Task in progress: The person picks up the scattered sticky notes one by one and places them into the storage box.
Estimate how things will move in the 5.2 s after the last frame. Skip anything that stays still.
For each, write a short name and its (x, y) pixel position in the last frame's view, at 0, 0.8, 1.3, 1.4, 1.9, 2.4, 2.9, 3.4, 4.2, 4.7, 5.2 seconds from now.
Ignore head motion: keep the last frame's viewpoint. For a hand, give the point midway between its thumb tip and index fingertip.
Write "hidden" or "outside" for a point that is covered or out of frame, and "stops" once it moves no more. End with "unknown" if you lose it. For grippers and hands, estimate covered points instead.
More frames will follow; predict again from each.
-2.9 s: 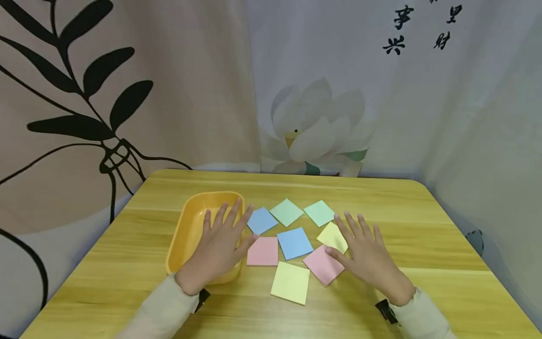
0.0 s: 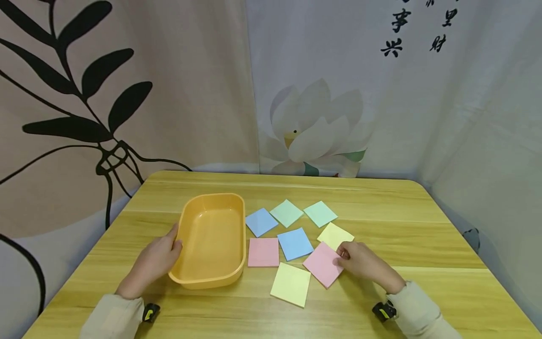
pink sticky note pad: (324, 265) (319, 254) (295, 240) (288, 237) (248, 226) (221, 226) (210, 244) (211, 260) (214, 266) stops
right hand: (331, 260) (323, 246) (301, 231) (294, 228) (253, 216) (225, 215) (212, 231) (211, 243) (216, 251) (224, 249) (212, 246)

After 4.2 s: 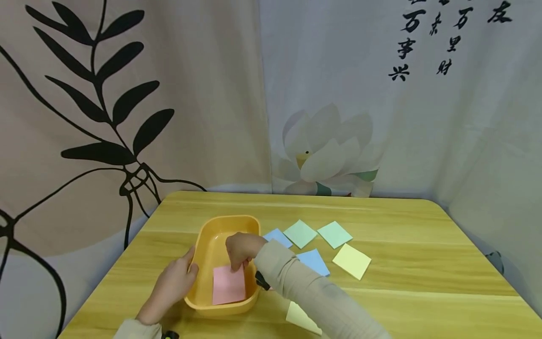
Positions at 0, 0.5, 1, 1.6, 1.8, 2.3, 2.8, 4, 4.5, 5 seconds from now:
right hand: (231, 268) (239, 266) (228, 263) (259, 246) (283, 245) (335, 246) (352, 252) (355, 261) (356, 257) (356, 256)

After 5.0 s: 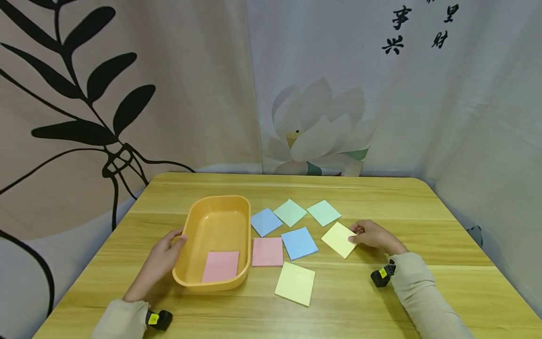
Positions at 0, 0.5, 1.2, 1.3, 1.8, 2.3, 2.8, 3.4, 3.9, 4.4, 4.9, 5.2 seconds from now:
yellow sticky note pad: (340, 239) (342, 240) (344, 240) (344, 240) (337, 233) (321, 223) (289, 215) (245, 225) (224, 238) (218, 249) (216, 260) (218, 263)
right hand: (344, 236) (345, 236) (349, 234) (349, 233) (343, 224) (327, 212) (296, 204) (251, 210) (228, 221) (220, 232) (217, 242) (217, 246)

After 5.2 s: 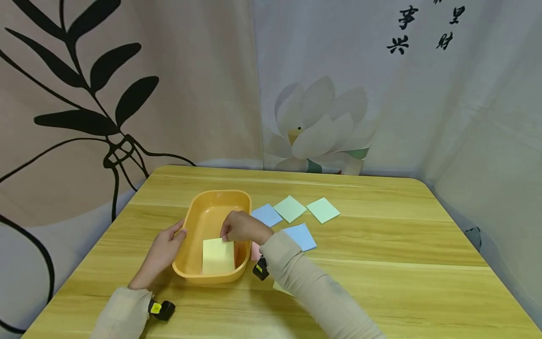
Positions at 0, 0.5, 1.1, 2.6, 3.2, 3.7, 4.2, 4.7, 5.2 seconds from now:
right hand: (218, 240) (222, 244) (224, 243) (224, 250) (256, 250) (280, 263) (287, 270) (290, 276) (288, 271)

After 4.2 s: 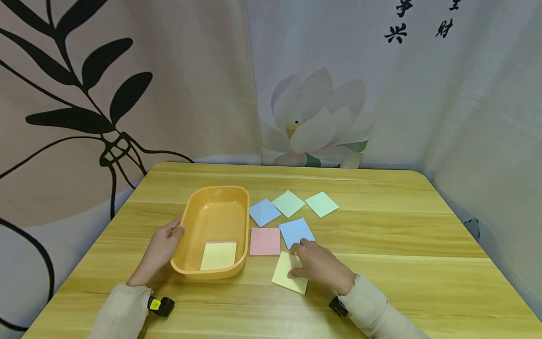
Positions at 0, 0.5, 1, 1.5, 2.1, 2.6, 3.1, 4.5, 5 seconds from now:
yellow sticky note pad: (290, 272) (290, 272) (290, 272) (287, 272) (284, 274) (282, 275) (274, 263) (224, 243) (214, 240)
right hand: (285, 265) (288, 271) (286, 267) (287, 262) (286, 258) (283, 257) (278, 243) (233, 223) (225, 222)

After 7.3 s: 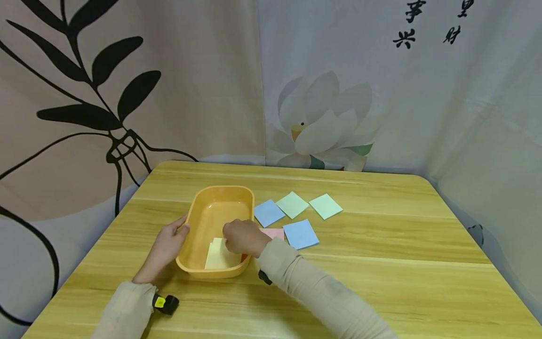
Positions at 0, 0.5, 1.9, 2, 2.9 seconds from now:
right hand: (227, 241) (225, 243) (252, 222) (257, 221) (291, 222)

